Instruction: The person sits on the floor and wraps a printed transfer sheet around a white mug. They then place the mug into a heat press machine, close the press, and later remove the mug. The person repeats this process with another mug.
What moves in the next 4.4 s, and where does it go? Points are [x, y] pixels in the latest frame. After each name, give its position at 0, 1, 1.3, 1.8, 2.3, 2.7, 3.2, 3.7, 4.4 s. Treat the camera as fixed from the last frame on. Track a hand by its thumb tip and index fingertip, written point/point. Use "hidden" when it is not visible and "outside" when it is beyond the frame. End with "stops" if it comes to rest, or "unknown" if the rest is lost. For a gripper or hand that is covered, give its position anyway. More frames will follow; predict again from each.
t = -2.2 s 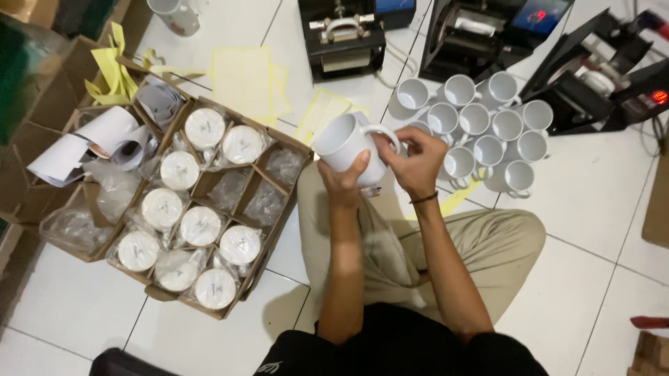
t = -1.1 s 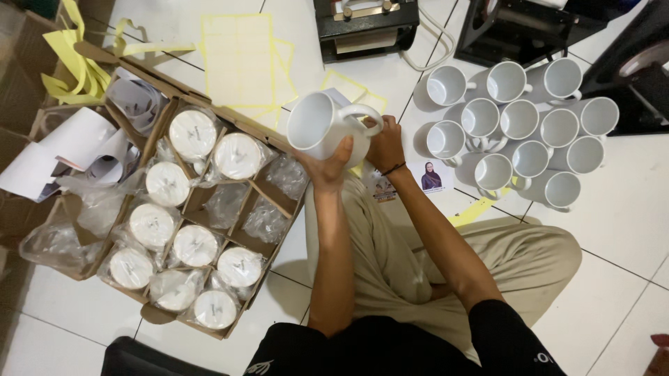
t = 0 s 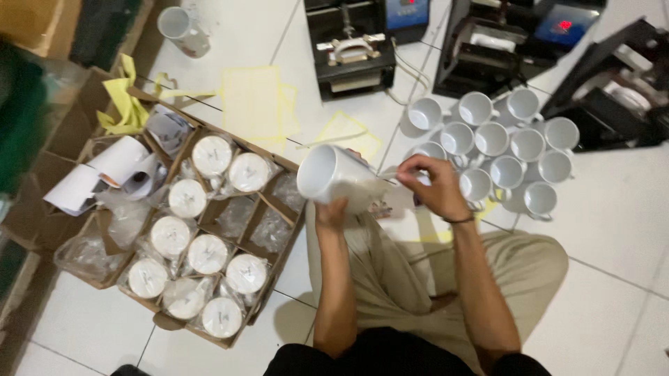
white mug wrapped in transfer paper: [334, 178] [387, 283] [401, 288] [429, 297] [468, 301] [505, 279] [535, 302] [454, 289] [547, 234]
small strip of tape: [387, 175] [468, 313] [484, 321] [506, 327] hidden hidden hidden hidden hidden
left hand: [361, 167]/[330, 145] [422, 267]/[392, 218] [438, 276]/[411, 219] [466, 304]/[448, 236] [498, 322]/[495, 244] [522, 338]/[532, 254] [533, 348]/[555, 273] [460, 329]/[461, 261] [546, 278]/[537, 208]
right hand: [397, 186]/[398, 179] [456, 315]/[467, 307] [472, 316]/[479, 296] [490, 329]/[506, 301] [501, 360]/[529, 292] [541, 310]/[548, 253] [547, 318]/[543, 319] [478, 300]/[479, 316] [566, 264]/[542, 279]

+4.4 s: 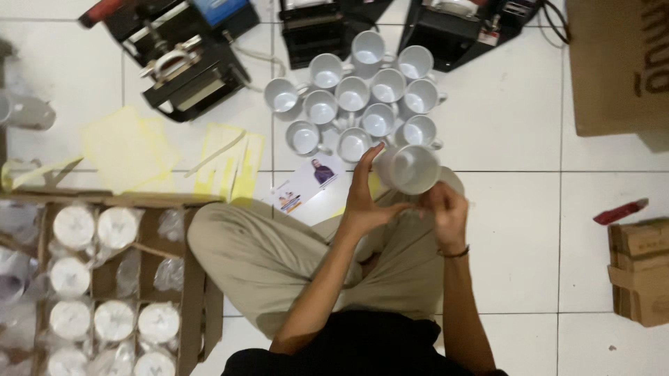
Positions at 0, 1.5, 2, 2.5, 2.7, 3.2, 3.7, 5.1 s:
white mug wrapped in transfer paper: [408, 169] [467, 112] [467, 112] [467, 112] [467, 112] [467, 112] [467, 112] outside
white mug wrapped in transfer paper: [453, 3] [453, 3] [453, 3] [453, 3] [453, 3] outside [548, 103] [556, 74]
left hand: [414, 212]/[380, 151] [426, 57]/[440, 32] [428, 47]/[441, 7] [430, 62]/[440, 16] [432, 68]/[440, 23] [430, 69]/[439, 22] [423, 78]/[435, 33] [427, 70]/[436, 25]
right hand: [437, 189]/[427, 210] outside unknown

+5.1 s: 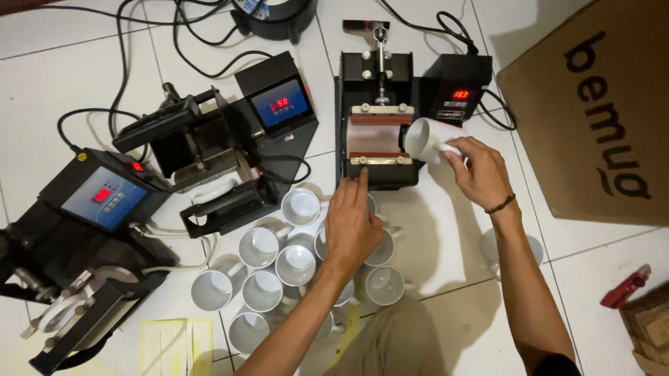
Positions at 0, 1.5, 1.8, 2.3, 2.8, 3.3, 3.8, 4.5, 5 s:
white mug wrapped in transfer paper: [431, 142] [369, 137] [369, 136] [381, 146] stops
red-grip lever of black mug press: [366, 25] [366, 25] [366, 25] [366, 25] outside [403, 93] [403, 93] [403, 93] hidden
left hand: [370, 223]/[364, 177] [372, 222]/[365, 175] [372, 222]/[365, 175] [368, 229]/[365, 176] [372, 230]/[366, 177] [373, 232]/[366, 180] [373, 231]/[367, 179] [382, 292]/[374, 247] [356, 375]/[352, 343]
right hand: [447, 159]/[445, 155] [374, 146]/[376, 141] [374, 145]/[379, 139] outside/[389, 12] outside [455, 147]/[467, 117] [454, 141]/[465, 112] [426, 304]/[446, 279] [495, 284]/[530, 288]

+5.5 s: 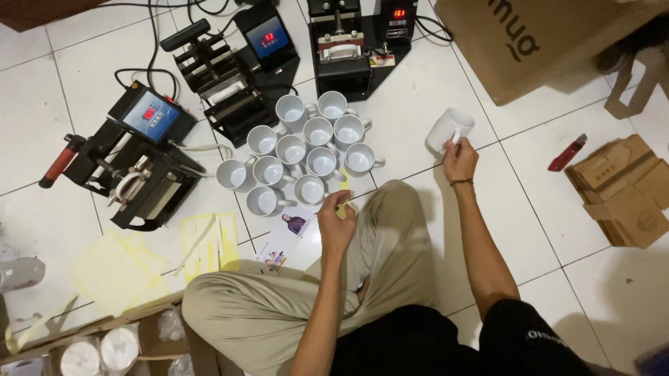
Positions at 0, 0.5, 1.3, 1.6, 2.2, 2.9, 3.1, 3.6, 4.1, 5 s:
white mug wrapped in transfer paper: [450, 131] [393, 148] [347, 190] [352, 190] [320, 216] [414, 181] [475, 186] [493, 211] [484, 203] [484, 203]
small strip of tape: hidden hidden hidden hidden [300, 251] [309, 252] [325, 242] [328, 238] [281, 244] hidden
left hand: [349, 213]/[351, 198] [298, 250]/[271, 243] [294, 238]/[286, 226] [292, 239]/[285, 227] [332, 245]/[303, 246] [326, 249]/[313, 251] [339, 242]/[330, 241] [337, 239]/[333, 233] [293, 239]/[288, 234] [172, 235]/[124, 218]
right hand: [452, 142]/[453, 149] [409, 174]/[411, 182] [367, 219]/[367, 224] [369, 219]/[369, 224] [346, 237]/[346, 240] [438, 215]/[433, 212] [477, 211]/[474, 211] [488, 233]/[489, 230] [469, 226]/[473, 226] [83, 175]/[46, 152]

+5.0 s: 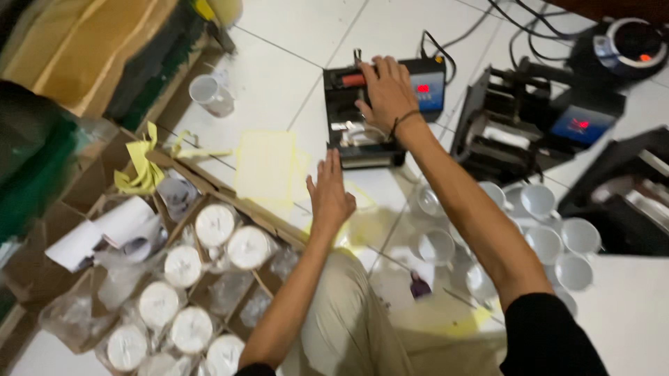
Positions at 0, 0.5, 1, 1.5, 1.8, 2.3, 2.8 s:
white mug wrapped in transfer paper: [363, 136] [363, 136] [363, 136] [353, 130] [343, 130] [338, 104] [636, 356]
red-grip lever of blue-panel mug press: [358, 79] outside outside [350, 50] stops
left hand: [347, 202]/[335, 157] [344, 198]/[340, 155] [345, 195]/[337, 153] [346, 199]/[338, 158] [347, 197]/[339, 157] [347, 196]/[344, 158] [429, 270]/[439, 230]
right hand: [357, 106]/[360, 69] [354, 17]/[366, 13] [355, 29]/[359, 28] [362, 135]/[370, 131] [346, 137]/[350, 134] [368, 127]/[367, 140] outside

